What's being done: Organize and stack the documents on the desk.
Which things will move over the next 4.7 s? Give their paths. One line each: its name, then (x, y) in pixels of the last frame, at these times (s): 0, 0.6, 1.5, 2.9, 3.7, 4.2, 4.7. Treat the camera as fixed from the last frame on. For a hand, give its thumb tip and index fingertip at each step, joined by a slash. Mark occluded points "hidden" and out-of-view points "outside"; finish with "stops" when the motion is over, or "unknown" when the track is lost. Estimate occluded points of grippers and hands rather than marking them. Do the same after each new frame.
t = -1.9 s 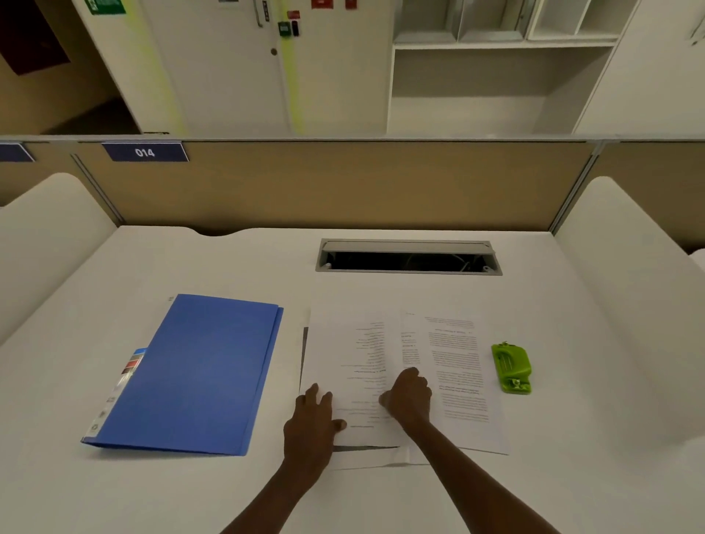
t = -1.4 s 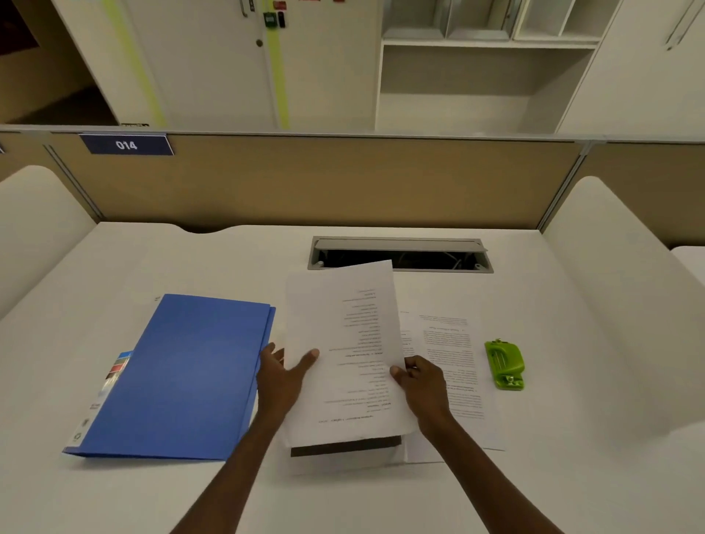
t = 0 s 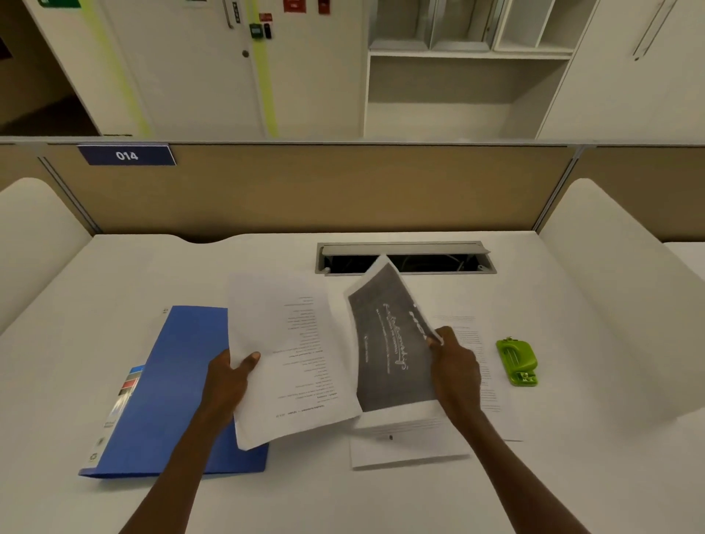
white sheet with printed list: (291, 358) (290, 323) hidden hidden hidden hidden hidden
dark HCL cover sheet: (391, 342) (360, 313) (340, 314) (317, 322) (297, 268) hidden hidden
white printed text sheet: (405, 440) (405, 440) (405, 440) (420, 352) (378, 293) (375, 308) (353, 314)
left hand: (258, 351)/(255, 341) (305, 325)/(310, 320) (305, 314)/(308, 310) (279, 315)/(281, 313) (328, 312)/(332, 305) (325, 306)/(327, 297) (308, 312)/(309, 300)
right hand: (437, 338)/(434, 343) (426, 300)/(427, 310) (400, 349)/(401, 343) (448, 332)/(449, 333) (418, 285)/(422, 289) (397, 300)/(414, 284) (462, 370)/(495, 373)

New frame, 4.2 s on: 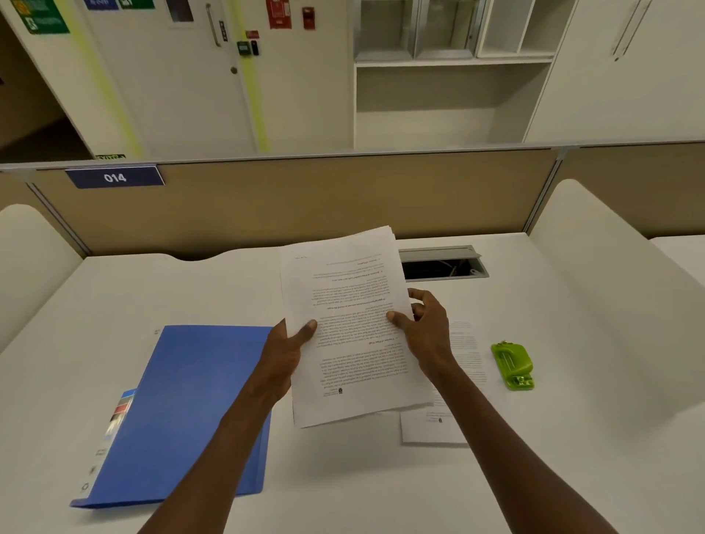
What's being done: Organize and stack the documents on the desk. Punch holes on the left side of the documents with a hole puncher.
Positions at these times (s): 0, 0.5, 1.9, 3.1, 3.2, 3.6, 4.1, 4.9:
white printed text sheet: (352, 327) (332, 332) (315, 332) hidden hidden hidden hidden hidden
white printed text sheet: (441, 399) (441, 399) (424, 277) (408, 300) (410, 331) (411, 326) (422, 330) (477, 362)
left hand: (315, 320)/(317, 311) (299, 327)/(300, 314) (303, 323)/(304, 316) (359, 311)/(354, 298) (364, 322)/(354, 308) (360, 326)/(354, 314) (373, 332)/(360, 320) (425, 367)/(416, 354)
right hand: (388, 310)/(405, 293) (458, 378)/(491, 378) (463, 287)/(458, 284) (425, 325)/(430, 302) (422, 334)/(430, 312) (424, 332)/(429, 312) (432, 338)/(437, 321) (522, 350)/(530, 342)

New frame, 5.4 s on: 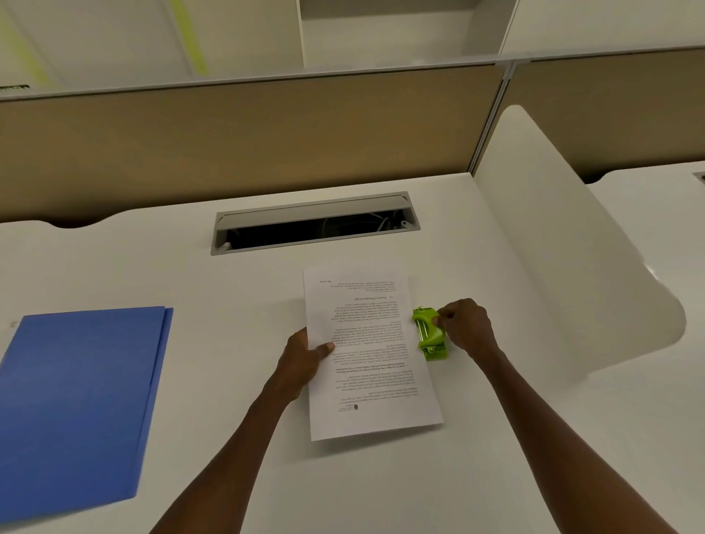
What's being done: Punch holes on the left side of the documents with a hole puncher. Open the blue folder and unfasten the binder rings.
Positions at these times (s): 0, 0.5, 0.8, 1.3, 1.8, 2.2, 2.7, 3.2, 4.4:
white printed text sheet: (367, 349) (378, 343) (378, 344) (379, 347) (379, 347) (367, 350) (330, 357) (320, 366) (316, 365)
blue ring binder folder: (72, 407) (72, 407) (72, 407) (72, 407) (72, 407) (72, 407) (72, 407) (72, 407) (94, 397)
left hand: (335, 344)/(330, 330) (348, 336)/(342, 322) (347, 335)/(342, 322) (347, 336)/(343, 324) (347, 336)/(343, 324) (334, 339)/(331, 328) (295, 351)/(293, 337) (266, 365)/(271, 354) (11, 429)/outside
right hand: (433, 321)/(435, 320) (434, 321)/(436, 323) (433, 322)/(440, 327) (432, 323)/(453, 331) (432, 324)/(441, 323) (438, 323)/(452, 321) (397, 332)/(404, 351) (375, 355)/(372, 348) (136, 445)/(146, 405)

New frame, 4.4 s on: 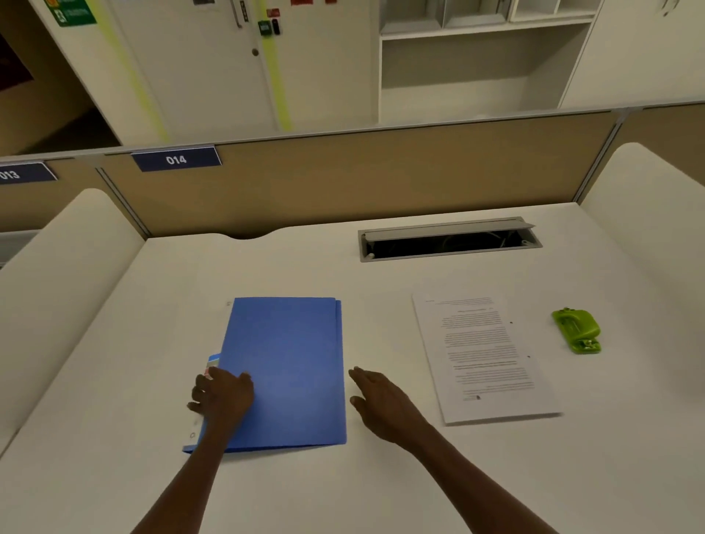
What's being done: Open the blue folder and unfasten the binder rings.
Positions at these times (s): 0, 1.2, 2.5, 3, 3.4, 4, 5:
blue ring binder folder: (278, 371) (332, 357) (267, 375) (262, 374) stops
left hand: (246, 380)/(212, 381) (324, 425)/(291, 368) (258, 418)/(248, 400) (288, 389)/(275, 384) (283, 384)/(274, 384) (272, 383)/(278, 382) (268, 376)/(270, 369)
right hand: (356, 395)/(354, 366) (416, 390)/(404, 378) (398, 393)/(399, 385) (324, 355)/(308, 341) (308, 348)/(288, 334) (301, 337)/(288, 334) (300, 365)/(276, 372)

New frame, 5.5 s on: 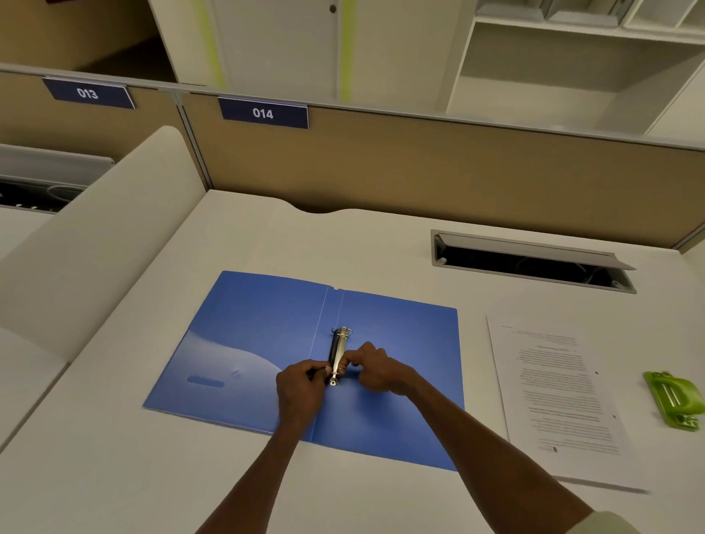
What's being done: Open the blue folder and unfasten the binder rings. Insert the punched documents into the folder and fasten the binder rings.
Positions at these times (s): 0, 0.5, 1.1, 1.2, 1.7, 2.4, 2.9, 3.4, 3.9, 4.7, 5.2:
white printed text sheet: (560, 396) (560, 396) (560, 396) (560, 396) (560, 396) (564, 402) (560, 398) (575, 394) (576, 365) (601, 313) (594, 366)
left hand: (327, 366)/(328, 364) (327, 369)/(327, 364) (379, 375)/(374, 361) (403, 379)/(403, 365) (507, 395)/(494, 374) (532, 405)/(536, 410) (545, 406)/(504, 390) (537, 385)/(532, 374) (544, 333)/(548, 325) (542, 315)/(539, 307) (523, 342)/(540, 340)
right hand: (367, 374)/(341, 369) (374, 379)/(352, 364) (433, 378)/(421, 365) (454, 380)/(442, 364) (565, 396)/(603, 393) (572, 419)/(605, 415) (574, 418)/(609, 415) (570, 411)/(601, 352) (576, 327)/(577, 327) (643, 333)/(641, 321) (634, 376)/(634, 367)

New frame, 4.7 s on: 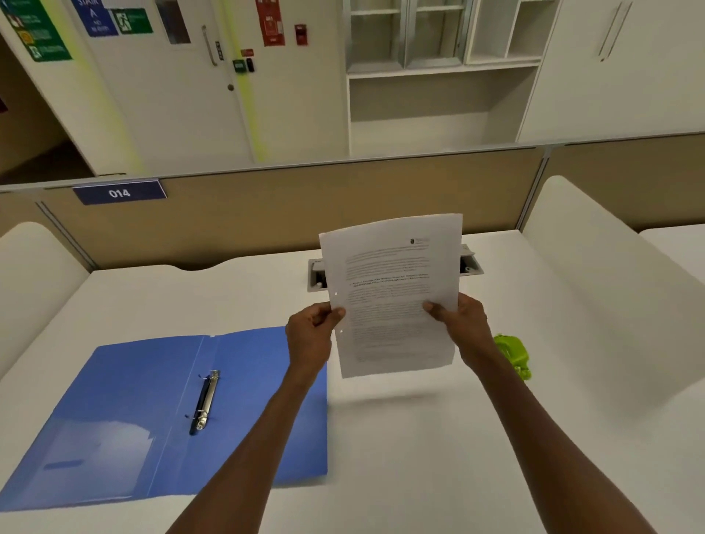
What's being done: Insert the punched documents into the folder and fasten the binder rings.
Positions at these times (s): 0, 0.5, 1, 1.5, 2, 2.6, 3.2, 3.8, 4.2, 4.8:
white printed text sheet: (393, 297) (409, 344) (372, 316) (304, 347) (267, 359) (242, 384) (244, 394) (246, 398) stops
left hand: (341, 311)/(341, 305) (345, 339)/(358, 333) (325, 325)/(324, 320) (257, 355)/(260, 346) (222, 363)/(228, 358) (208, 359)/(209, 369) (211, 364)/(206, 368) (210, 378)/(210, 374) (206, 400)/(204, 399) (200, 411)/(207, 408)
right hand: (425, 305)/(428, 296) (441, 344)/(443, 336) (408, 323)/(413, 314) (337, 338)/(340, 335) (299, 351)/(303, 347) (278, 374)/(286, 369) (278, 382)/(287, 377) (281, 387)/(291, 382) (278, 390)/(288, 384) (285, 390)/(294, 385)

